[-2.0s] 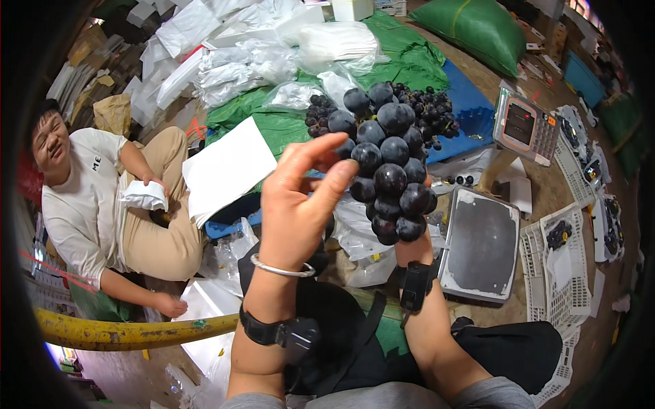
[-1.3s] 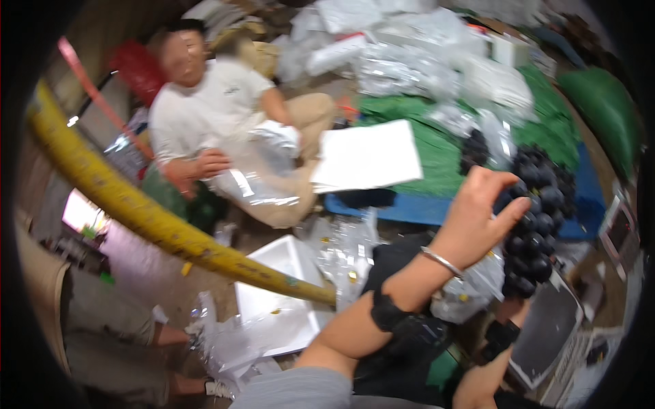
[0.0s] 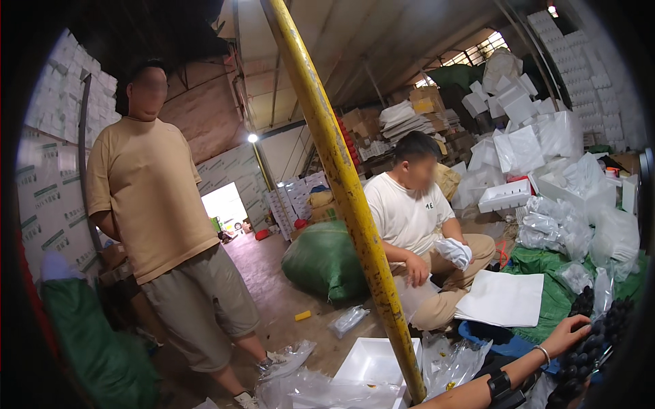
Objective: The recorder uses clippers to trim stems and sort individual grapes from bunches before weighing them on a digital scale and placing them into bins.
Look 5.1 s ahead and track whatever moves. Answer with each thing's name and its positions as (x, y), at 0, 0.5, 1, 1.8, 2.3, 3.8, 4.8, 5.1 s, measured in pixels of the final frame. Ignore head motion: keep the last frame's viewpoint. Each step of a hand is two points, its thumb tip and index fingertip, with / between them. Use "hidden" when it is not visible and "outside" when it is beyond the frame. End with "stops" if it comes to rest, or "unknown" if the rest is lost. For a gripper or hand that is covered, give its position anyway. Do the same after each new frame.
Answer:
blue-black grape bunch: (583, 363) (585, 362) (592, 356) (589, 342) (577, 340) (564, 317) (532, 306) (544, 308)
left hand: (590, 327)/(591, 323) (590, 328)/(592, 318) (586, 343)/(586, 343) (594, 317)/(601, 318) (573, 304)/(601, 316) (543, 295)/(574, 287) (525, 290)/(536, 296) (549, 290)/(548, 300)

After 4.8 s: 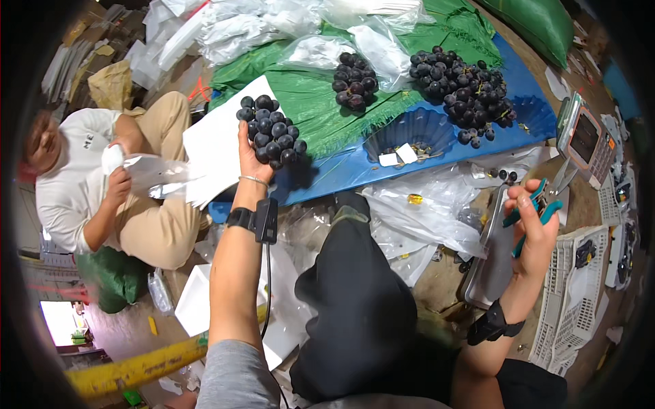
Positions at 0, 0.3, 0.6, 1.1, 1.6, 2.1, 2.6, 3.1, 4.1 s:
teal-handled clippers: (539, 201) (518, 186) (502, 175) (472, 180) (469, 180) (416, 94) (366, 84) (427, 100) (517, 310)
blue-black grape bunch: (271, 131) (299, 114) (302, 115) (294, 109) stops
purple grape bunch: (354, 82) (354, 82) (354, 82) (359, 76) (359, 84) (363, 89) (341, 97) (329, 101) (331, 104)
left hand: (244, 122)/(269, 113) (288, 91)/(298, 101) (303, 93)/(266, 89) (370, 82)/(334, 72) (337, 83)/(340, 86) (346, 75)/(349, 76) (333, 102)/(326, 91) (324, 114)/(308, 103) (516, 354)/(527, 357)
right hand: (528, 193)/(531, 182) (500, 188)/(508, 181) (482, 182)/(490, 174) (451, 189)/(461, 179) (450, 190)/(458, 180) (404, 105)/(407, 99) (359, 99)/(361, 87) (435, 122)/(434, 112) (508, 316)/(511, 312)

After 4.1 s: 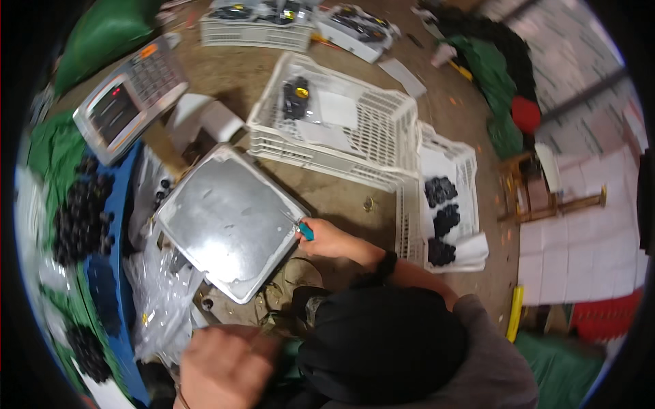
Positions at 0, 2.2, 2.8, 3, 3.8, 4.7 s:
teal-handled clippers: (302, 228) hidden (131, 394) (161, 388) (171, 388) (140, 361)
large dark grape bunch: (296, 97) outside outside outside outside outside
clear plastic bag with gold sticker: (304, 105) outside outside outside outside outside
left hand: (258, 357)/(271, 344) outside/(135, 404) outside outside outside outside
right hand: (303, 244)/(302, 235) outside/(105, 403) (148, 388)/(118, 396) (164, 366)/(141, 379) (161, 363)/(145, 370) (153, 355)/(133, 360)

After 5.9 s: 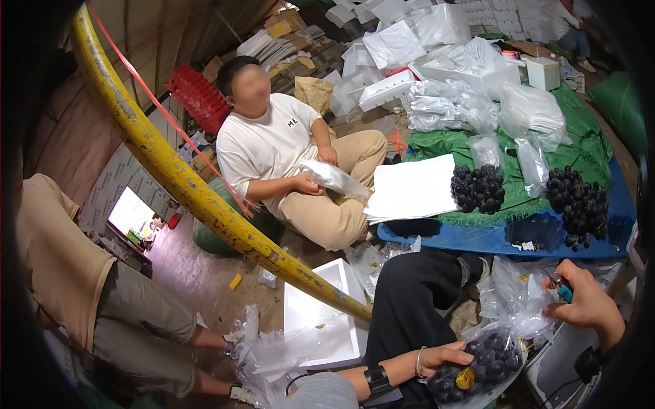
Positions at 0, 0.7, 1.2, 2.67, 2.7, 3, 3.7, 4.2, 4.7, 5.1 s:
teal-handled clippers: (560, 287) (601, 232) (566, 267) (531, 401) (534, 399) (546, 381) (542, 357) (537, 355) (586, 312) (611, 283)
large dark grape bunch: (477, 368) (500, 316) (497, 333) (492, 394) (492, 393) (490, 387) (499, 360) (504, 355) (529, 327) (561, 318)
clear plastic bag with gold sticker: (491, 353) (523, 289) (512, 313) (528, 381) (529, 380) (527, 371) (532, 347) (526, 354) (528, 331) (433, 356)
left hand: (470, 357)/(492, 347) (489, 325)/(494, 278) (488, 337)/(505, 294) (456, 407)/(495, 367) (456, 406)/(494, 366) (454, 396)/(479, 375) (468, 367)/(478, 360) (470, 365)/(470, 363) (443, 340)/(438, 339) (337, 347)/(334, 342)
right hand: (547, 312)/(561, 285) (598, 266)/(600, 256) (552, 305)/(551, 290) (532, 399)/(524, 370) (534, 398)/(527, 369) (544, 393)/(542, 363) (548, 381)/(555, 353) (544, 369)/(549, 341) (576, 333)/(585, 300) (603, 305)/(606, 263)

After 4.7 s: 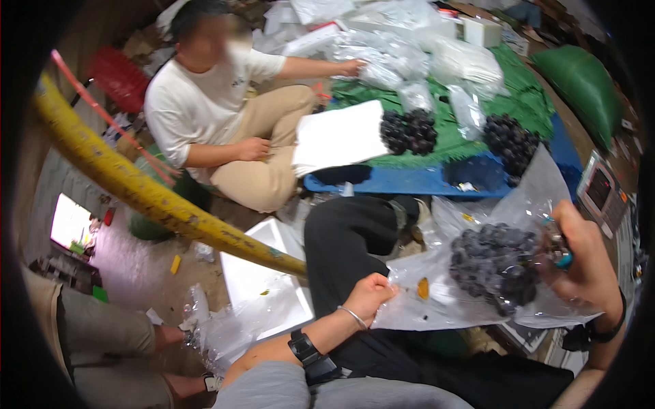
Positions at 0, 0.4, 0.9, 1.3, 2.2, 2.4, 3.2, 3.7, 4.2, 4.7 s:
teal-handled clippers: (559, 248) (578, 221) (554, 260) (544, 268) (528, 262) (552, 275) (529, 293) (507, 282) (491, 275) (545, 233)
large dark grape bunch: (496, 266) (527, 256) (507, 287) (499, 284) (490, 290) (490, 299) (474, 295) (472, 283) (468, 281) (461, 277)
clear plastic bag with gold sticker: (486, 271) (392, 306) (249, 295) (224, 301) (219, 321) stops
left hand: (399, 288)/(393, 288) (290, 312)/(286, 307) (214, 320)/(216, 324) (200, 333)/(207, 336) (382, 265)/(396, 248) (469, 225)/(496, 243) (458, 294)/(478, 273) (463, 287)/(471, 263) (459, 290)/(464, 265) (443, 268)/(466, 267)
right hand: (551, 271)/(557, 236) (573, 243)/(571, 201) (554, 267)/(550, 227) (542, 269)/(538, 236) (520, 278)/(522, 253) (525, 289)/(531, 269) (543, 302)/(545, 287) (527, 299)/(529, 289) (509, 300)/(512, 290) (535, 249)/(547, 241)

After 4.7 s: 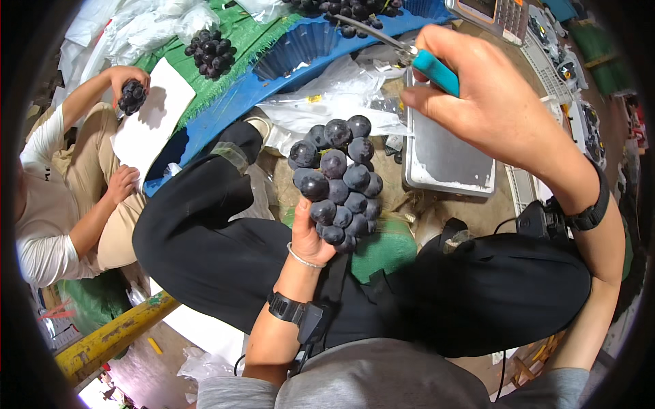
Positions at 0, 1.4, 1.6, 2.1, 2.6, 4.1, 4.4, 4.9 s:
teal-handled clippers: (418, 58) (364, 137) (381, 157) (389, 142) (389, 147) (401, 97) (401, 107) (402, 124)
large dark grape bunch: (337, 182) (264, 149) (280, 149) (293, 137) (276, 136) (381, 196) (378, 205) (389, 212)
left hand: (300, 192)/(337, 163) (224, 167)/(263, 127) (245, 170)/(282, 129) (269, 157)/(307, 118) (249, 157)/(283, 120) (352, 200)/(371, 162) (350, 207)/(373, 161) (363, 212)/(385, 172)
right hand: (415, 90)/(430, 69) (345, 196)/(355, 150) (356, 205)/(368, 149) (364, 186)/(377, 146) (371, 183)/(374, 154) (401, 136)/(401, 98) (406, 156)/(401, 108) (414, 172)/(408, 127)

